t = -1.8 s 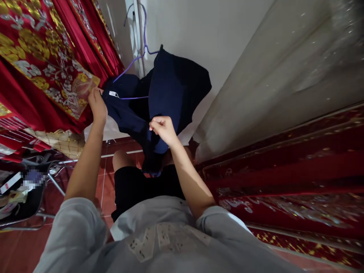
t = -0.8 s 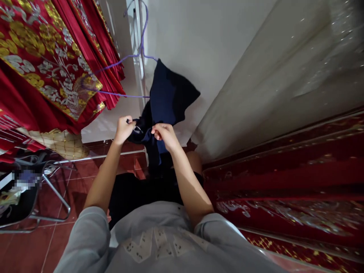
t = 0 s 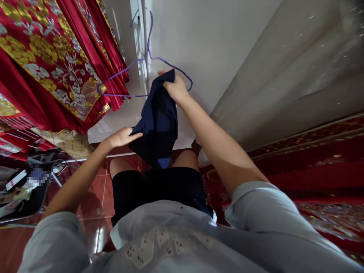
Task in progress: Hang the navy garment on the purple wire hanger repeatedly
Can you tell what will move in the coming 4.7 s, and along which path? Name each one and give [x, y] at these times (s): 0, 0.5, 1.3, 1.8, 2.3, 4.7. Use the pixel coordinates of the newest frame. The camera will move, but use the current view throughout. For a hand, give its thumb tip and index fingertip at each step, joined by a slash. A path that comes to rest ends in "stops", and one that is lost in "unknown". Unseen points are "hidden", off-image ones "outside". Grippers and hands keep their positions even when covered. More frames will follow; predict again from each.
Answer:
navy garment: [158, 124] [154, 122] [155, 121] [165, 113] [164, 110] [156, 110]
purple wire hanger: [147, 64] [162, 56] [148, 59] [146, 54] [149, 52] [143, 62]
left hand: [142, 137]/[133, 141] [119, 107]/[115, 109] [126, 79]/[125, 81] [121, 71]/[123, 70] [116, 79]/[116, 78] [148, 132]/[145, 135]
right hand: [159, 88]/[159, 88] [177, 90]/[183, 91] [187, 87]/[190, 82] unknown

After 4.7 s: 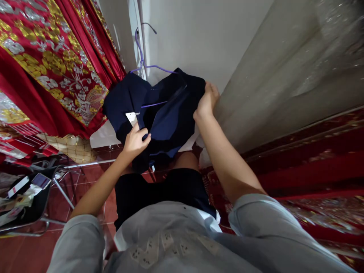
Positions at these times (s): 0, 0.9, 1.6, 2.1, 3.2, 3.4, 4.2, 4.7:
navy garment: [156, 114] [159, 112] [159, 110] [159, 110] [158, 119] [157, 120] [161, 115] [153, 144]
left hand: [149, 134]/[146, 138] [142, 138]/[125, 128] [152, 141]/[147, 135] [156, 144]/[156, 145] [156, 86]/[154, 86] [153, 82]/[150, 85] [126, 127]/[122, 129] [156, 109]/[155, 111]
right hand: [210, 81]/[202, 84] [154, 148]/[157, 157] [153, 144]/[159, 154] [154, 141]/[155, 146] [156, 76]/[160, 90] [153, 97]/[158, 104] [160, 123]/[162, 125] [150, 124]/[149, 124]

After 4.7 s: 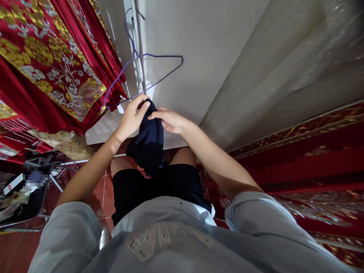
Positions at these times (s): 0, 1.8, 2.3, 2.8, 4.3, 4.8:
navy garment: [149, 140] [145, 127] [147, 128] [147, 127] [166, 109] [154, 113]
purple wire hanger: [139, 65] [144, 65] hidden hidden [133, 58] [137, 60]
left hand: [151, 104]/[151, 107] [100, 107]/[96, 111] unknown
right hand: [145, 120]/[144, 120] [165, 88]/[180, 96] [166, 89]/[178, 98] [164, 90]/[177, 99] [170, 49]/[166, 67] [206, 49]/[191, 79]

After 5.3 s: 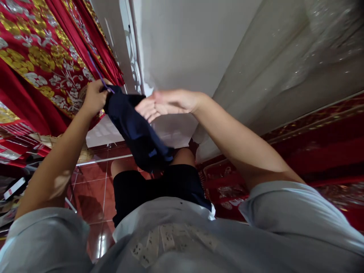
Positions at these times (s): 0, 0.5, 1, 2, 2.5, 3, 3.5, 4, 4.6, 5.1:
navy garment: [136, 129] [119, 148] [144, 107] [138, 106] [138, 114] [147, 108] [149, 106] [150, 107] [149, 107] [146, 108]
purple wire hanger: [101, 78] [130, 94] [142, 48] [127, 48] [138, 64] [140, 66] stops
left hand: [115, 95]/[111, 88] [145, 101]/[142, 99] [115, 113]/[114, 111] [115, 115]/[112, 111] [129, 139]/[129, 136] [144, 144]/[140, 137] [156, 142]/[156, 137] [156, 141]/[155, 138] [152, 141]/[147, 136] [155, 144]/[150, 140]
right hand: [147, 94]/[137, 111] [142, 122]/[145, 93] [162, 91]/[171, 56] [158, 90]/[159, 53] [151, 114]/[157, 107] [148, 137]/[153, 143] [151, 143]/[159, 142] [152, 142]/[157, 140] [153, 139]/[152, 141] [152, 93]/[153, 97]

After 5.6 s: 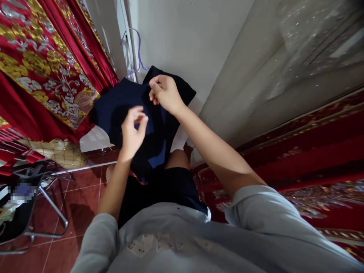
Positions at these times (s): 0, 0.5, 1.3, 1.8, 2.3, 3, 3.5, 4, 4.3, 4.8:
navy garment: [147, 118] [147, 121] [134, 117] [149, 133] [152, 134] [152, 130] [144, 131] [156, 114] [155, 117] [157, 109]
purple wire hanger: [139, 70] [139, 70] [139, 70] [139, 70] [139, 70] [153, 66] [137, 72] [133, 62] [133, 66] [136, 60]
left hand: [148, 117]/[144, 109] [151, 88]/[143, 92] [80, 78]/[83, 88] [126, 124]/[126, 126] unknown
right hand: [145, 79]/[150, 85] [145, 82]/[152, 92] [144, 126]/[146, 129] [145, 142]/[138, 131] [142, 101]/[141, 103] [166, 96]/[175, 100] [170, 107]/[172, 91] [177, 64]/[173, 78] unknown

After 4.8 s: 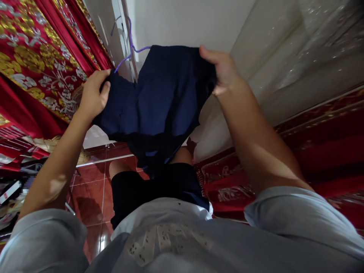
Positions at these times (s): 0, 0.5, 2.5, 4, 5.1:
navy garment: [156, 105] [142, 116] [149, 110] [142, 111] [143, 118]
purple wire hanger: [133, 53] [106, 62] [130, 66] stops
left hand: [116, 84]/[113, 72] [101, 59]/[116, 72] [150, 138]/[143, 147] [149, 142]/[151, 143] [135, 94]/[137, 91]

